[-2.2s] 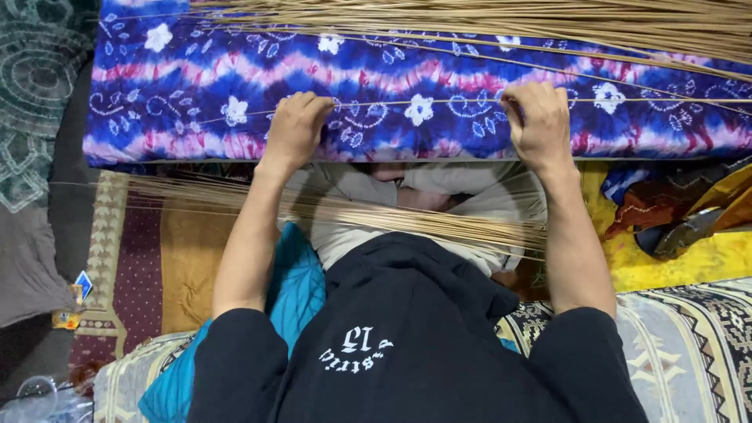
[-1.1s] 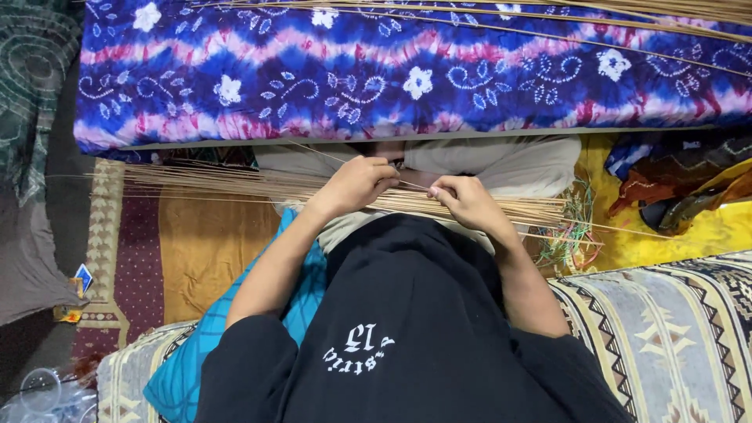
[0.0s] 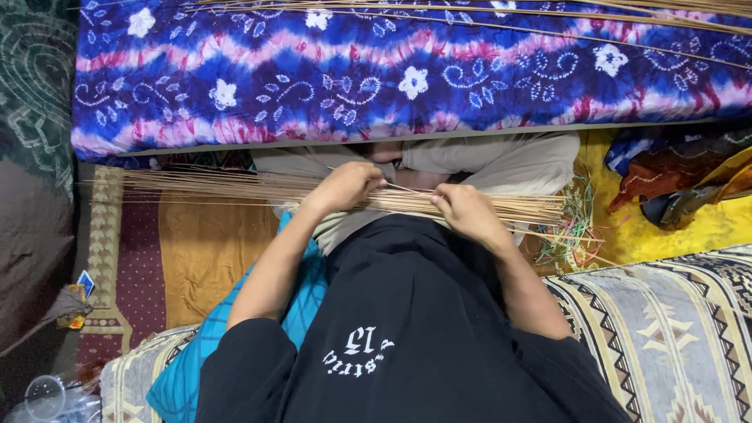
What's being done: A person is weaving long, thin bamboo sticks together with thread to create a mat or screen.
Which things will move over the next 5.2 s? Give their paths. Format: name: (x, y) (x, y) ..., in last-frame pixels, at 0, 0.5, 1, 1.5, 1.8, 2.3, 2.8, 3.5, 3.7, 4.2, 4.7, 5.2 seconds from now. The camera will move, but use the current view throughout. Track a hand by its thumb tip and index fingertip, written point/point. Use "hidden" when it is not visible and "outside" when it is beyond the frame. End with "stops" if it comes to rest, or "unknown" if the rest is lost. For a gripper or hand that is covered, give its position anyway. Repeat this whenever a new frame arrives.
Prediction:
left hand: (381, 182)/(375, 187) (391, 179)/(382, 183) (377, 172)/(370, 182) (378, 173)/(368, 184) (378, 173)/(370, 184) (379, 173)/(367, 183) (380, 177)/(368, 184) (377, 174)/(369, 179) (376, 171)/(367, 176) (376, 170)/(367, 174) (368, 165)/(357, 155) (400, 194)/(395, 197)
right hand: (438, 199)/(438, 204) (422, 194)/(417, 194) (426, 194)/(419, 191) (426, 193)/(419, 193) (426, 193)/(419, 191) (425, 193)/(417, 193) (426, 193)/(418, 193) (424, 192)/(416, 191) (428, 191)/(419, 189) (428, 190)/(420, 188) (433, 192)/(426, 193) (421, 201)/(415, 201)

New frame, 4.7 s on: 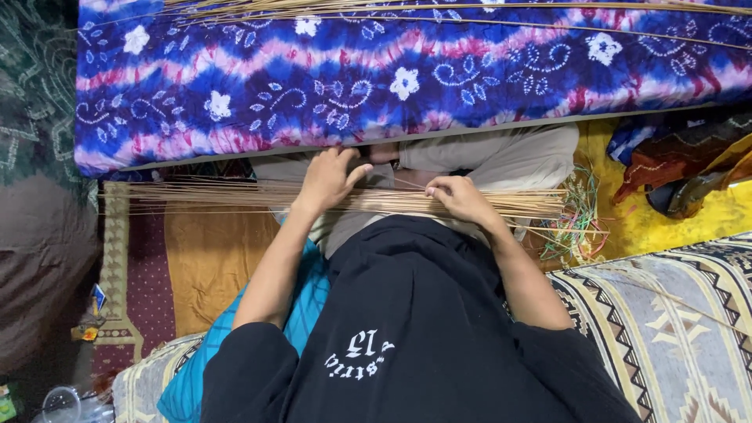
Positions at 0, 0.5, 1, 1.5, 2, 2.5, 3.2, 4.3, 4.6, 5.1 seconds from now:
left hand: (366, 168)/(355, 158) (399, 195)/(395, 198) (377, 177)/(370, 184) (377, 170)/(375, 175) (363, 170)/(361, 178) (389, 191)/(386, 195) (391, 196)/(386, 201) (384, 203)/(385, 204) (379, 198)/(382, 199) (378, 200)/(383, 203)
right hand: (432, 193)/(425, 194) (421, 201)/(414, 202) (433, 193)/(426, 193) (432, 186)/(424, 186) (440, 192)/(434, 191) (424, 201)/(418, 202) (427, 203)/(421, 204) (428, 207)/(423, 209) (431, 204)/(429, 208) (432, 204)/(430, 209)

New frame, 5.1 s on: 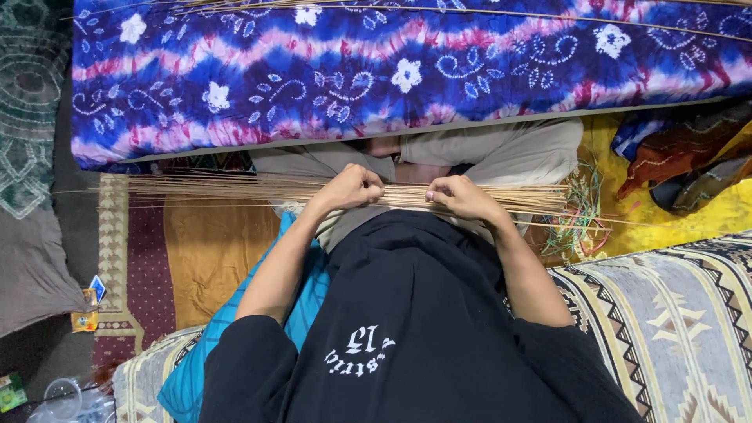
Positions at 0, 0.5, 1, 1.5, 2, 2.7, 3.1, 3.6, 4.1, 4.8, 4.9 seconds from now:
left hand: (377, 194)/(382, 197) (376, 196)/(382, 198) (377, 195)/(382, 196) (379, 198)/(379, 196) (376, 184)/(374, 187) (373, 186)/(373, 188) (374, 191)/(372, 191) (378, 196)/(371, 191) (377, 179)/(368, 183) (383, 179)/(366, 187) (384, 180)/(364, 188)

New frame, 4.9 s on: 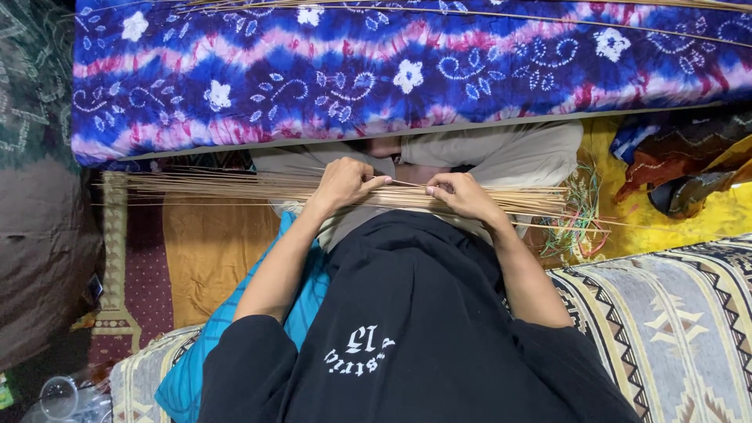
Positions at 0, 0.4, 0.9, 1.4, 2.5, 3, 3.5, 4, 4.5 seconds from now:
left hand: (387, 180)/(366, 187) (386, 182)/(367, 188) (393, 184)/(385, 188) (381, 177)/(373, 182) (389, 178)/(383, 179) (381, 178)/(375, 179) (384, 173)/(379, 180) (372, 173)/(367, 178) (388, 170)/(383, 177)
right hand: (432, 194)/(428, 194) (432, 195)/(428, 195) (427, 194)/(422, 194) (440, 187)/(435, 184) (437, 186)/(431, 180) (443, 185)/(437, 182) (430, 183)/(424, 178) (441, 183)/(435, 179) (433, 176)/(427, 172)

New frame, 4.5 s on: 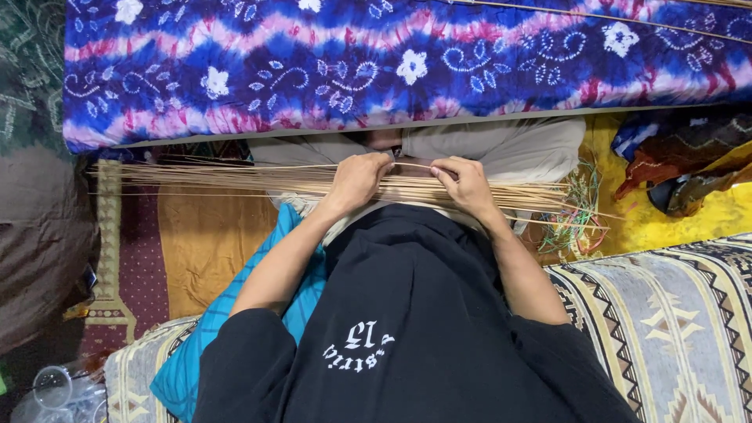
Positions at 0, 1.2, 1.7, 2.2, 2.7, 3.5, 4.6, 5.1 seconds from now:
long thin bamboo stick: (412, 165) (421, 180) (417, 178) (419, 169) (416, 158) (416, 154) stops
left hand: (390, 166)/(385, 173) (414, 182)/(408, 188) (384, 175)/(378, 180) (382, 166)/(386, 171) (376, 150)/(381, 156) (369, 149)/(375, 153) (368, 146)/(373, 147) (358, 145)/(360, 149)
right hand: (435, 173)/(429, 168) (436, 191)/(433, 191) (446, 193)/(439, 196) (454, 179)/(445, 184) (458, 177)/(445, 179) (465, 174)/(452, 175) stops

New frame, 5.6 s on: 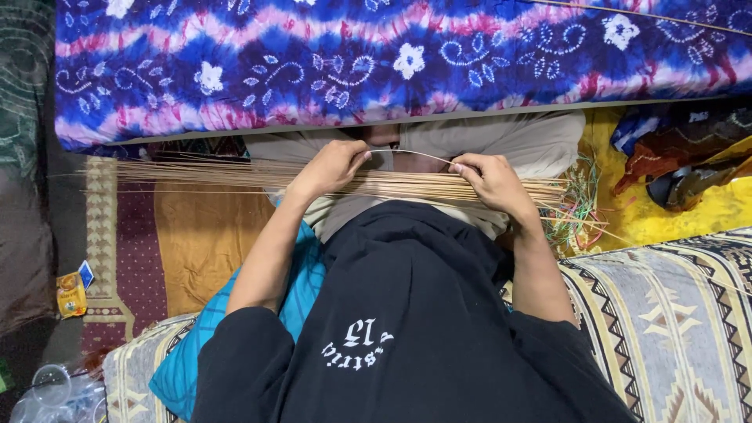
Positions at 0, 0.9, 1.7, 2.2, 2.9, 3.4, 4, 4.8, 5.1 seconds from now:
long thin bamboo stick: (411, 152) (413, 150) (411, 152) (411, 158) (409, 175) (407, 165) (405, 172) stops
left hand: (366, 153)/(360, 164) (369, 151)/(373, 156) (365, 153)/(374, 153) (361, 159)/(365, 162) (394, 178)/(386, 182) (367, 162)/(365, 166) (360, 169)/(357, 173) (357, 170)/(352, 177) (362, 172)/(362, 176)
right hand: (459, 167)/(447, 167) (462, 165)/(451, 164) (457, 168)/(445, 168) (454, 170)/(442, 171) (428, 186)/(418, 185) (443, 177)/(432, 175) (446, 180)/(436, 182) (443, 183)/(435, 188) (442, 186)/(434, 188)

